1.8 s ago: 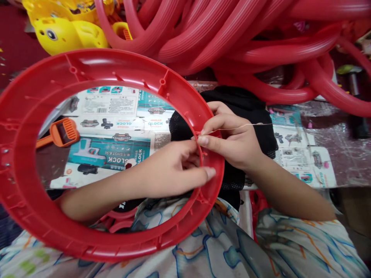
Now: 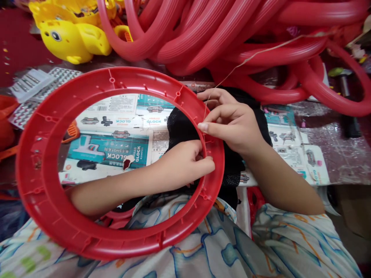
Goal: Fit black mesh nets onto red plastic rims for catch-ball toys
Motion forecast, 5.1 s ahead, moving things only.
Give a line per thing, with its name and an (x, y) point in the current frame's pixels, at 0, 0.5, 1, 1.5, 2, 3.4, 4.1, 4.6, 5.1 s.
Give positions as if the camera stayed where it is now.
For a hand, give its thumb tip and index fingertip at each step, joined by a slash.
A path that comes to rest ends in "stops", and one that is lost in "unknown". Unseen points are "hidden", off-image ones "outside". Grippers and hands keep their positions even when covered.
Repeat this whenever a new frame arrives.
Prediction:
red plastic rim: (121, 162) (124, 164) (122, 155) (115, 146) (107, 142) (98, 114) (104, 117) (112, 111) (111, 116)
thin light-string wire: (229, 75) (229, 79) (230, 82) (235, 87) (251, 103) (174, 83) (179, 129) (179, 126) (175, 129)
left hand: (211, 160)/(212, 162) (222, 160)/(215, 169) (217, 141)/(217, 131) (213, 138)/(217, 135) (208, 160)/(207, 159) (196, 112)/(198, 118) (179, 96)/(178, 97) (181, 94)/(179, 98) unknown
right hand: (195, 126)/(202, 129) (195, 122)/(201, 123) (198, 120)/(204, 122) (207, 115)/(205, 116) (197, 129)/(201, 127) (207, 101)/(208, 91) (170, 167)/(160, 164) (168, 166)/(162, 165) (171, 162)/(165, 162)

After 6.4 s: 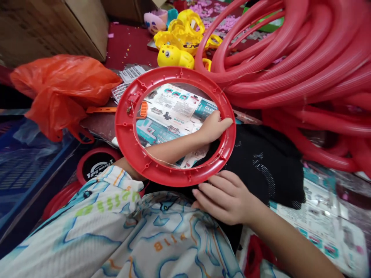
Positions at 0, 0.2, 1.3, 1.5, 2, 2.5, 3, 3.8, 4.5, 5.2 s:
red plastic rim: (176, 127) (173, 131) (205, 155) (213, 143) (210, 140) (205, 137) stops
thin light-string wire: (217, 152) (176, 165) (228, 172) (236, 169) (240, 159) (234, 160) (235, 158) (241, 157) (245, 157) (246, 158)
left hand: (231, 119)/(229, 121) (232, 115)/(229, 119) (179, 168)/(187, 161) (157, 186)/(161, 184) (183, 182)/(191, 173) (185, 175)/(192, 176) (184, 176)/(191, 176) (182, 182)/(190, 177) (204, 174)/(197, 182) (205, 176)/(199, 182)
right hand: (196, 193)/(197, 190) (196, 185)/(193, 183) (259, 183)/(252, 181) (256, 179)/(250, 176) (210, 184)/(205, 174) (203, 178)/(200, 175) (204, 186)/(199, 181) (215, 178)/(215, 181) (222, 184)/(222, 182) (228, 185)/(226, 182)

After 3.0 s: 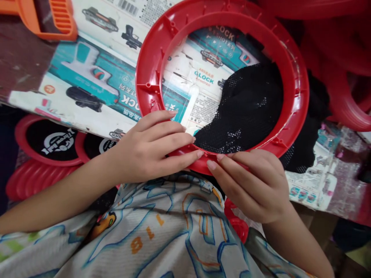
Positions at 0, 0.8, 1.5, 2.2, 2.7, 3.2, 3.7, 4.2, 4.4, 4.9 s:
red plastic rim: (223, 85) (222, 87) (223, 89) (222, 90) (223, 91) (220, 90) (220, 94) (221, 94) (224, 91) (224, 93)
thin light-string wire: (281, 130) (286, 127) (290, 125) (289, 126) (291, 124) (291, 121) (298, 118) (297, 122) (311, 116) (313, 116)
left hand: (186, 154)/(197, 155) (183, 162)/(196, 157) (216, 152)/(205, 161) (219, 156)/(207, 160) (222, 159)/(216, 161) (248, 163)/(240, 158) (240, 160)/(225, 167) (238, 162)/(224, 166) (231, 163)/(233, 167) (228, 159)/(227, 166)
right hand: (218, 171)/(213, 165) (234, 158)/(234, 161) (240, 162)/(243, 162) (247, 162)/(247, 161) (246, 163)/(246, 162) (250, 164)/(251, 162) (258, 161)/(259, 156) (266, 159)/(257, 162) (267, 161)/(257, 163) (263, 158)/(258, 162)

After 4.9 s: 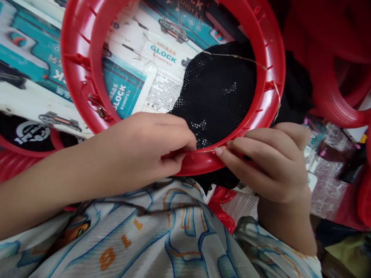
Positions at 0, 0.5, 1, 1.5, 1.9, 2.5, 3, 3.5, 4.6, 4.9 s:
red plastic rim: (173, 62) (169, 61) (164, 58) (160, 59) (159, 60) (162, 61) (160, 69) (157, 63) (153, 60) (151, 59)
thin light-string wire: (277, 93) (274, 89) (258, 84) (253, 83) (256, 79) (254, 83) (257, 80) (255, 73) (245, 73) (244, 71)
left hand: (184, 147)/(186, 155) (189, 162)/(190, 164) (197, 158)/(183, 164) (193, 155)/(198, 155) (180, 155)/(162, 172) (207, 149)/(192, 161) (190, 154)/(178, 164) (176, 151)/(189, 145) (164, 153)/(183, 157) (159, 147)/(182, 157)
right hand: (224, 147)/(222, 152) (225, 151)/(223, 157) (223, 154)/(220, 157) (224, 152)/(217, 154) (236, 142)/(232, 143) (229, 138)/(223, 124) (235, 139)/(228, 126) (228, 138)/(230, 119) (226, 148)/(241, 109) (224, 145)/(234, 110)

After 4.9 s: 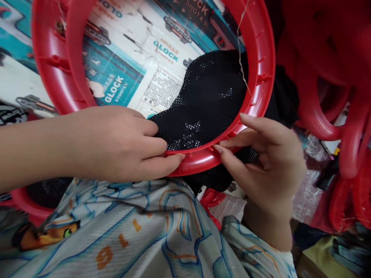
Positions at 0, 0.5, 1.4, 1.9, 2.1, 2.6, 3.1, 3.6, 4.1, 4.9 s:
red plastic rim: (154, 53) (154, 43) (160, 44) (158, 42) (159, 44) (159, 47) (160, 47) (155, 48) (150, 54) (143, 40)
thin light-string wire: (243, 77) (253, 72) (251, 81) (261, 72) (257, 74) (258, 75) (266, 78) (261, 78) (254, 87) (249, 87)
left hand: (154, 144)/(176, 156) (135, 136)/(161, 146) (195, 138)/(190, 148) (189, 142)/(178, 151) (185, 145)/(170, 154) (183, 146)/(183, 143) (181, 148)/(204, 144) (185, 148)/(201, 145) (187, 149)/(201, 148) unknown
right hand: (218, 147)/(232, 113) (215, 137)/(217, 129) (224, 151)/(217, 137) (226, 138)/(224, 124) (222, 143)/(220, 132) (225, 142)/(226, 124) (220, 141)/(220, 145) (219, 137)/(222, 151) (221, 141)/(229, 155) (208, 139)/(204, 136)

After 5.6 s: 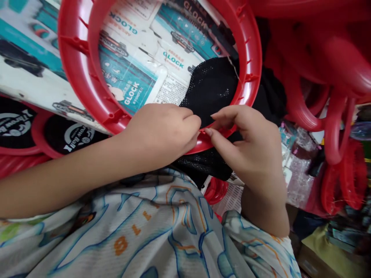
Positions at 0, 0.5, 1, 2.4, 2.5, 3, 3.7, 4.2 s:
red plastic rim: (160, 51) (165, 58) (165, 62) (154, 62) (155, 64) (152, 58) stops
thin light-string wire: (237, 75) (248, 68) (252, 73) (242, 78) (242, 77) (258, 64) (282, 61) (256, 70)
left hand: (195, 127)/(182, 133) (181, 128)/(167, 127) (182, 130)/(158, 129) (177, 140)/(162, 137) (181, 136)/(171, 136) (177, 131)/(170, 134) (184, 128)/(175, 132) (172, 131)/(161, 135)
right hand: (212, 127)/(210, 120) (217, 124)/(216, 125) (209, 130)/(211, 123) (202, 135)/(204, 123) (203, 135)/(205, 124) (212, 129)/(213, 118) (211, 132)/(213, 123) (211, 129)/(221, 124)

